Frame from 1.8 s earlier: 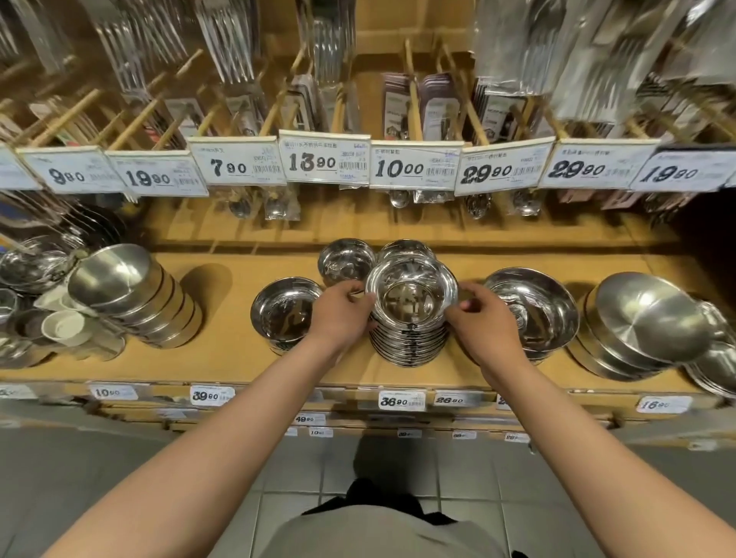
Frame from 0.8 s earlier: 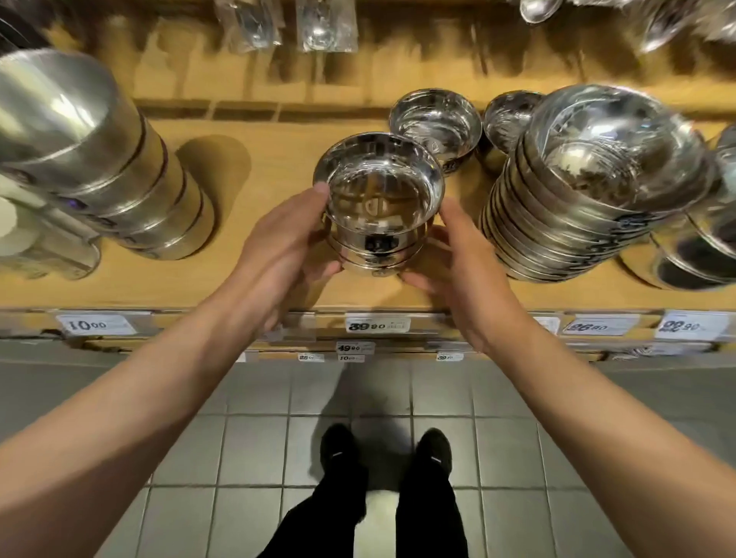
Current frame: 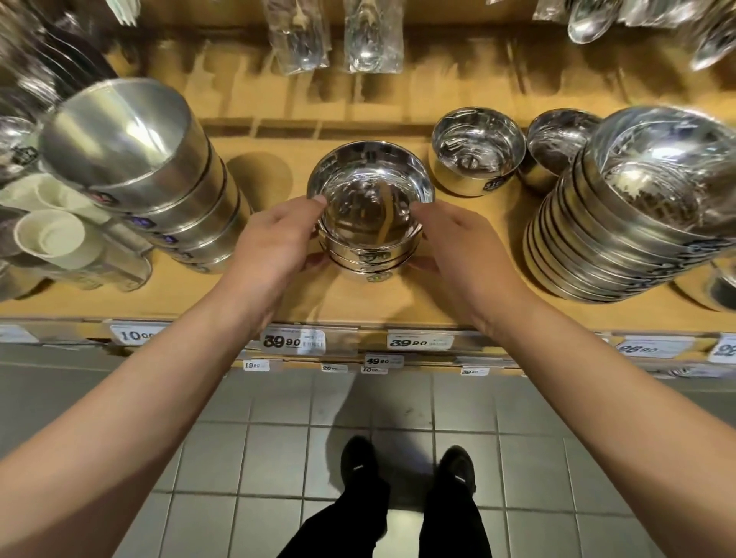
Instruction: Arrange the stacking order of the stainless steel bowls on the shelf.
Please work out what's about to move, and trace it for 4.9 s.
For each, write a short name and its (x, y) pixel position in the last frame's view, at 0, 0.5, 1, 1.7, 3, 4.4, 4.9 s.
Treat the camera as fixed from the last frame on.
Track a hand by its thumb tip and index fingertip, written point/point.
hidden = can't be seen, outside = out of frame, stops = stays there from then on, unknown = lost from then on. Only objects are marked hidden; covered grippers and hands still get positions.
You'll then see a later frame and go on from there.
short stack of polished steel bowls: (370, 208) (368, 206) (367, 205) (364, 204) (352, 206) (355, 193) (355, 193)
left hand: (320, 195)/(344, 216) (323, 199)/(344, 221) (309, 183)/(326, 192) (307, 187)/(324, 185) (298, 197)/(323, 199) (431, 282)/(450, 284) (497, 173)/(472, 186)
right hand: (415, 202)/(396, 228) (411, 186)/(400, 221) (415, 190)/(421, 174) (415, 189)/(406, 173) (411, 199)/(402, 173) (611, 242)/(598, 226) outside

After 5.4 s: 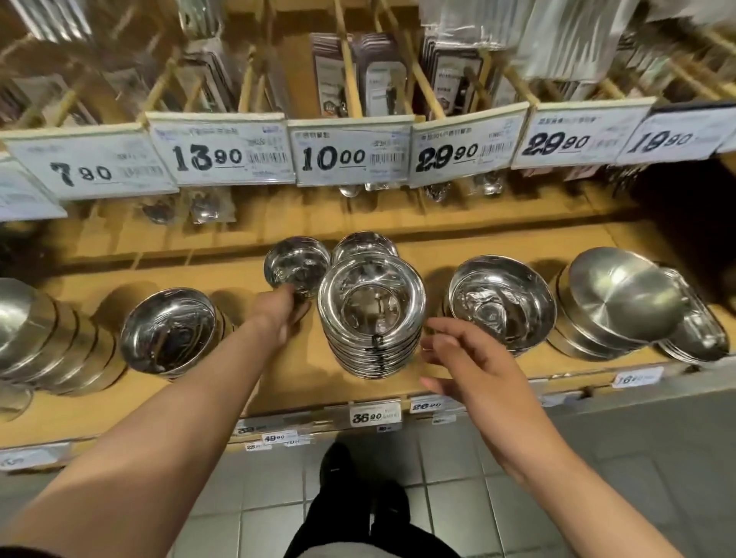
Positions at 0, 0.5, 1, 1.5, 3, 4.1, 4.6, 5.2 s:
small polished steel bowl: (297, 266) (274, 250) (249, 257) (244, 278) (110, 321) (150, 323) (159, 320) (161, 348)
small polished steel bowl: (365, 246) (365, 246) (365, 246) (364, 247) (294, 280) (211, 307) (199, 311) (120, 296)
left hand: (298, 283)/(305, 289) (267, 270)/(268, 280) (231, 293)/(241, 293) (229, 316)/(233, 309) (90, 375)/(117, 349) (134, 341)/(133, 335) (136, 341)/(142, 337) (71, 285)/(92, 303)
right hand: (435, 341)/(424, 323) (437, 239)/(428, 228) (380, 239)/(383, 226) (398, 255)/(396, 257) (333, 290)/(338, 300) (250, 321)/(247, 328) (240, 326)/(237, 329) (164, 300)/(180, 288)

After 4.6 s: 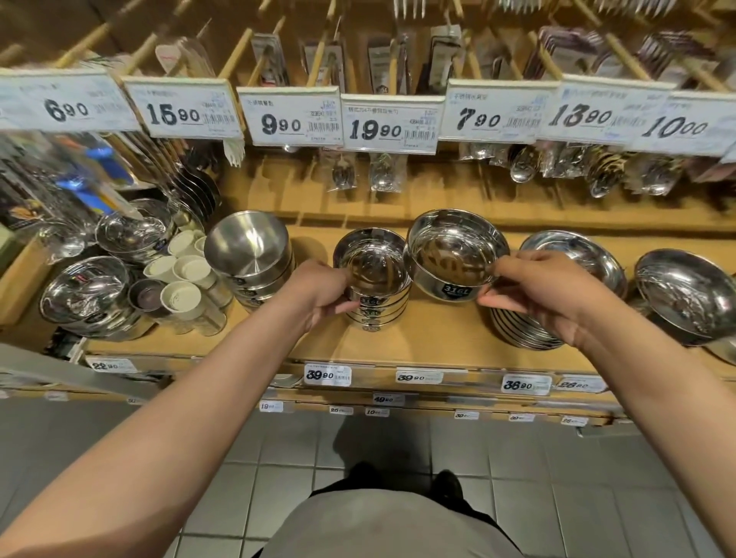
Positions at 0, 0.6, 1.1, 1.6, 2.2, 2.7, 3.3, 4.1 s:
tall stack of shallow steel bowls: (563, 270) (563, 270) (563, 270) (563, 270) (563, 270) (563, 270) (563, 270) (561, 287)
short stack of polished steel bowls: (376, 311) (376, 311) (376, 311) (376, 311) (374, 311) (386, 305) (385, 294) (385, 294)
small polished steel bowl: (374, 265) (372, 288) (372, 288) (372, 288) (375, 293) (388, 288) (387, 274) (387, 274)
small polished steel bowl: (457, 254) (374, 236) (373, 249) (373, 251) (376, 250) (391, 243) stops
left hand: (352, 280)/(345, 279) (336, 221)/(346, 239) (338, 240)/(343, 249) (335, 242)/(340, 251) (329, 266)/(349, 275) (349, 266)/(367, 272) (357, 335)/(366, 332) (521, 262)/(533, 282)
right hand: (485, 273)/(480, 275) (402, 245)/(407, 237) (403, 255)/(400, 249) (407, 248)/(402, 254) (426, 263)/(410, 269) (425, 265)/(407, 267) (493, 327)/(477, 329) (618, 290)/(584, 284)

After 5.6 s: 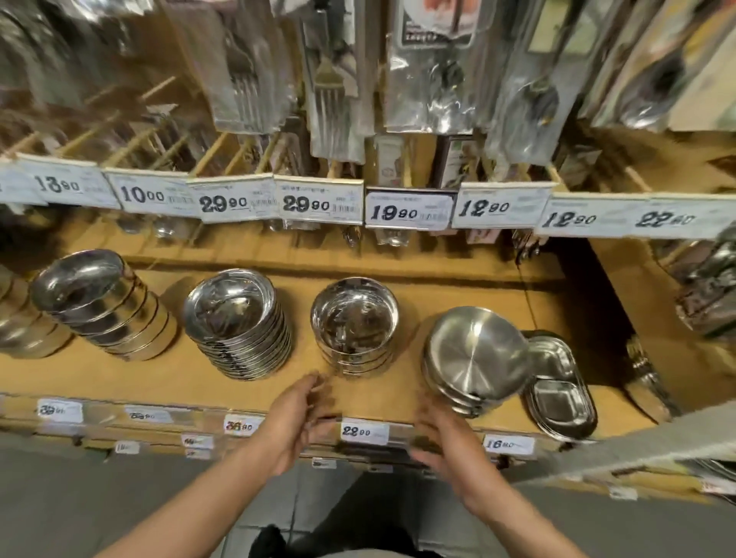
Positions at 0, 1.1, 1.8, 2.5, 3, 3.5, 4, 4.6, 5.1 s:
stack of wide brushed steel bowls: (475, 359) (474, 348) (466, 344) (465, 344) (463, 347) (460, 347) (457, 342) stops
stack of deep shiny steel bowls: (354, 324) (354, 324) (354, 324) (354, 324) (354, 324) (354, 324) (354, 324) (351, 312) (315, 277)
left hand: (315, 374)/(334, 382) (427, 351)/(433, 346) (419, 340)/(428, 338) (419, 347)/(420, 339) (418, 353)/(414, 343) (398, 365)/(404, 364) (356, 369)/(358, 375) (315, 329)/(322, 318) (298, 359)/(306, 348)
right hand: (423, 402)/(415, 395) (517, 363)/(512, 355) (513, 350)/(496, 348) (513, 348)/(499, 344) (510, 356)/(499, 349) (505, 360)/(495, 354) (478, 401)/(463, 396) (378, 335)/(385, 323) (338, 295)/(335, 292)

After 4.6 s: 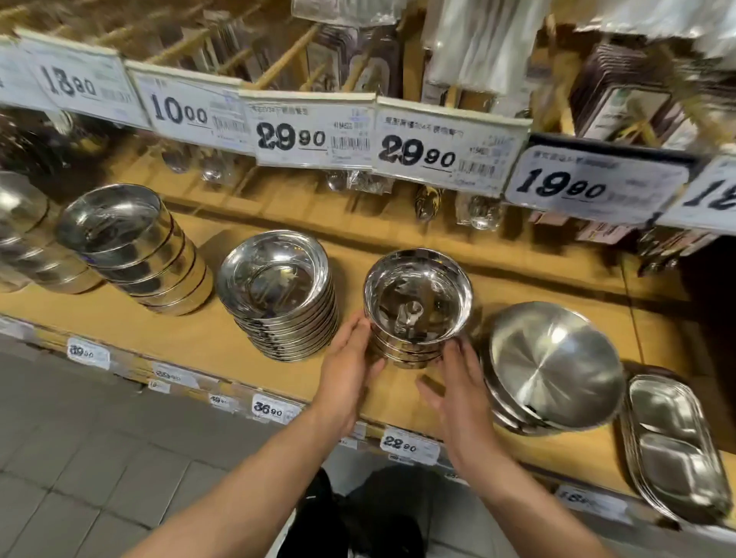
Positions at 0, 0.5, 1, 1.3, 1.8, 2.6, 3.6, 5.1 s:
tall stack of shallow steel bowls: (278, 292) (278, 292) (278, 292) (282, 295) (398, 341) (404, 338) stops
stack of wide brushed steel bowls: (552, 368) (552, 368) (552, 368) (552, 368) (552, 368) (543, 366) (548, 459) (252, 308)
stack of deep shiny steel bowls: (416, 306) (377, 255) (354, 241) stops
left hand: (370, 319)/(378, 305) (344, 350)/(354, 337) (227, 335)/(242, 327) (238, 282)/(263, 286) (348, 326)/(375, 330) (482, 378)/(500, 365) (469, 418)/(500, 411) (192, 301)/(217, 297)
right hand: (447, 341)/(453, 325) (401, 281)/(397, 276) (344, 302)/(349, 296) (334, 299)/(324, 291) (453, 356)/(431, 344) (629, 394)/(611, 383) (670, 503)/(619, 454) (296, 311)/(290, 300)

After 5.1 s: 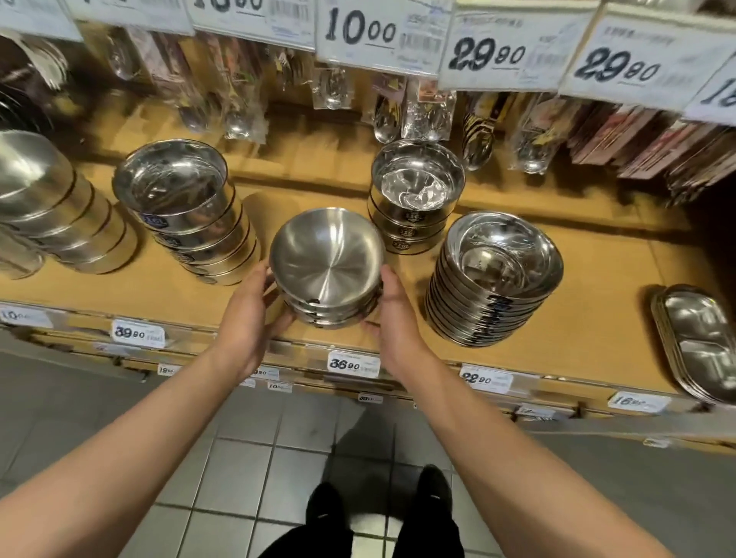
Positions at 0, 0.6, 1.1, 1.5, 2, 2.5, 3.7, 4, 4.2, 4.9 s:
tall stack of shallow steel bowls: (495, 277) (495, 277) (555, 276) (634, 272) (639, 271) (652, 273) (650, 275) (661, 276) stops
left hand: (267, 263)/(288, 258) (426, 241)/(449, 267) (504, 235)/(514, 260) (596, 234)/(630, 268) (607, 235)/(614, 257) (625, 237)/(681, 269) (650, 241)/(659, 250) (644, 241)/(661, 248) (611, 252)/(610, 247) (358, 302)/(367, 295)
right hand: (382, 263)/(367, 254) (579, 272)/(548, 278) (614, 252)/(599, 255) (695, 257)/(643, 260) (706, 259)/(661, 260) (706, 253)/(672, 259) (715, 244)/(687, 247) outside/(717, 263) outside (592, 315)/(574, 313)

